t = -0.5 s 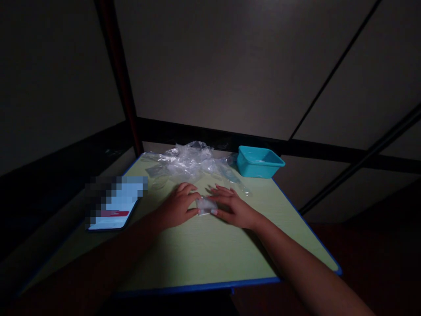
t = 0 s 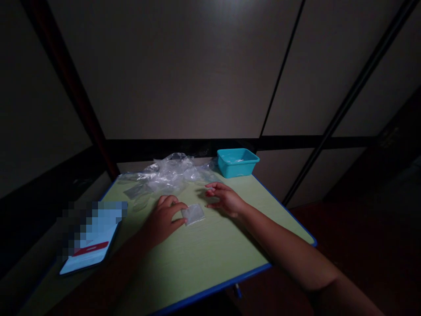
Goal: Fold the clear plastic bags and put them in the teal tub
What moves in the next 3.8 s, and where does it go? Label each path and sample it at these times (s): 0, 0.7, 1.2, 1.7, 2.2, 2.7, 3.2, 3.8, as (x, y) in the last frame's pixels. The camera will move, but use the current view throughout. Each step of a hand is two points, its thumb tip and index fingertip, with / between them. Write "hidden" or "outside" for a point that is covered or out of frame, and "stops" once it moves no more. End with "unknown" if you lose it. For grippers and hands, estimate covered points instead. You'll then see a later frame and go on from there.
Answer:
small folded clear plastic bag: (193, 214) (193, 214) (193, 214) (192, 214) (188, 220) (188, 227) (190, 207) (214, 182)
left hand: (184, 218)/(188, 210) (185, 220)/(189, 210) (184, 222)/(188, 209) (184, 223)/(188, 209) (187, 211)/(192, 201) (192, 216)/(189, 222) (188, 203)/(191, 201) (177, 194)/(181, 191)
right hand: (209, 192)/(207, 188) (212, 191)/(206, 188) (210, 194)/(203, 195) (202, 203)/(195, 204) (200, 210)/(193, 219) (199, 218)/(195, 223) (198, 211)/(193, 199) (218, 177)/(219, 186)

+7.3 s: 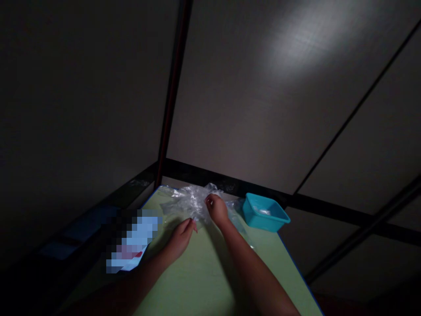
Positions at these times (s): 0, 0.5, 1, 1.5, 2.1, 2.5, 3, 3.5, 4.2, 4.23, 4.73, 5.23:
thin clear plastic bag: (203, 208) (203, 236) (204, 241) (210, 242) (210, 236) (211, 230) (213, 234) (215, 241) (208, 240) (208, 238) (202, 244) (203, 247)
left hand: (196, 220)/(194, 231) (209, 239)/(209, 229) (209, 236)/(207, 231) (208, 234)/(207, 229) (204, 228)/(202, 223) (201, 233)/(203, 220) (204, 231)/(201, 233) (207, 238)/(207, 234) (200, 224)/(201, 227) (198, 222)/(199, 225) (203, 230)/(203, 229) (203, 234)/(202, 226)
right hand: (208, 202)/(205, 201) (210, 237)/(210, 243) (215, 236)/(213, 244) (221, 233)/(219, 243) (212, 257)/(227, 219) (225, 237)/(221, 244) (237, 229)/(234, 239) (227, 234)/(229, 229) (225, 236)/(221, 256) (225, 237)/(221, 258) (219, 249)/(208, 267) (214, 267)/(203, 272)

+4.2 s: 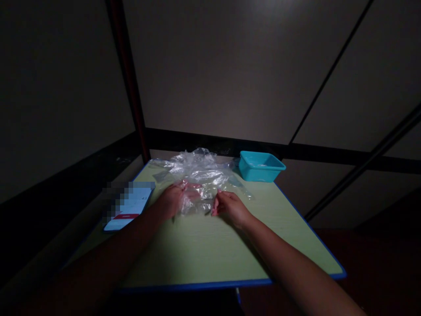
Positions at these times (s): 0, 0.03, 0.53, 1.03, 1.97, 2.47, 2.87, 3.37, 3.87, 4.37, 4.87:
thin clear plastic bag: (201, 195) (201, 193) (195, 199) (196, 201) (202, 207) (210, 208) (211, 208) (208, 215) (200, 216) (199, 218) (199, 223)
left hand: (191, 184)/(193, 186) (190, 182)/(192, 185) (195, 187)/(195, 187) (194, 190)/(193, 184) (199, 185)/(201, 192) (199, 192)/(198, 192) (190, 187)/(188, 182) (207, 203)/(202, 219) (196, 192)/(196, 200) (206, 215)/(199, 221) (209, 233)/(187, 254)
right hand: (216, 187)/(216, 206) (216, 188)/(216, 207) (211, 199)/(204, 216) (207, 213)/(199, 221) (217, 191)/(221, 199) (223, 184)/(227, 197) (227, 193)/(229, 198) (209, 226)/(208, 195) (209, 224)/(209, 195) (210, 218)/(207, 198) (208, 229)/(207, 197)

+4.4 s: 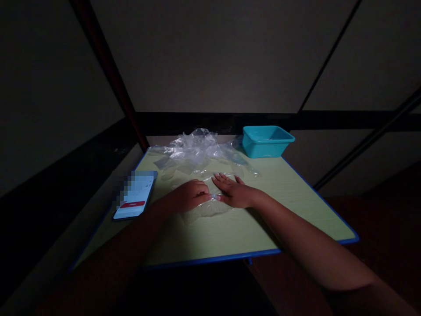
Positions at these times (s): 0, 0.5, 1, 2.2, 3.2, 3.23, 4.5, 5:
thin clear plastic bag: (205, 199) (205, 204) (201, 210) stops
left hand: (212, 196)/(205, 202) (216, 214)/(196, 234) (209, 194)/(205, 197) (222, 205)/(228, 181) (217, 205)/(215, 177) (217, 207)/(215, 178) (201, 175)/(204, 163) (212, 217)/(213, 183)
right hand: (216, 198)/(212, 179) (215, 209)/(212, 179) unknown

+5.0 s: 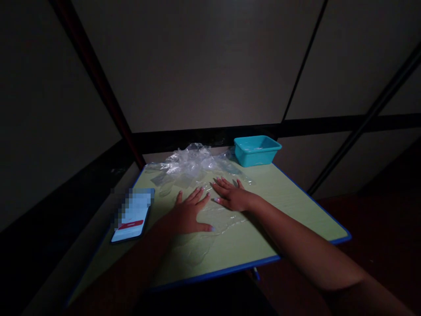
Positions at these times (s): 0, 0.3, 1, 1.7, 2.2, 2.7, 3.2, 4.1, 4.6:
thin clear plastic bag: (205, 224) (205, 224) (205, 224) (205, 224) (205, 224) (205, 224) (205, 224) (205, 224) (194, 217)
left hand: (211, 230)/(210, 195) (205, 205)/(204, 187) (199, 202)/(198, 188) (200, 199)/(199, 191) (200, 194)/(197, 183) (205, 209)/(203, 189) (184, 179)/(187, 172) (188, 181)/(191, 174) (188, 181)/(193, 176)
right hand: (215, 201)/(212, 184) (213, 208)/(208, 188) (213, 231)/(203, 201) (214, 218)/(208, 195) (215, 210)/(213, 189) (213, 206)/(208, 184) (215, 249)/(217, 255) (221, 265)/(193, 245) (229, 282)/(196, 263)

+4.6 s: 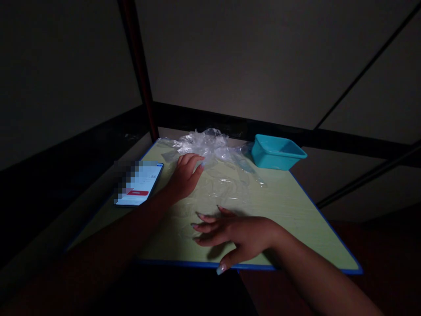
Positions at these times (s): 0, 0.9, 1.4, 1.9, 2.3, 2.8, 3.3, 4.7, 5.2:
thin clear plastic bag: (204, 205) (207, 198) (213, 200) (221, 203) (223, 210) (220, 206) (220, 206) stops
left hand: (201, 165)/(206, 161) (204, 168)/(209, 169) (207, 171)/(208, 171) (215, 210)/(223, 192) (217, 210)/(226, 194) (213, 183)/(217, 178) (215, 179)/(216, 184) (200, 158)/(214, 174) (195, 158)/(208, 166)
right hand: (223, 278)/(193, 248) (211, 217)/(204, 208) (226, 190)/(223, 189) (233, 180)/(232, 180) (231, 180)/(234, 177) (230, 184)/(233, 183) (228, 182)/(232, 184) (227, 181)/(224, 178) (225, 186)/(220, 170)

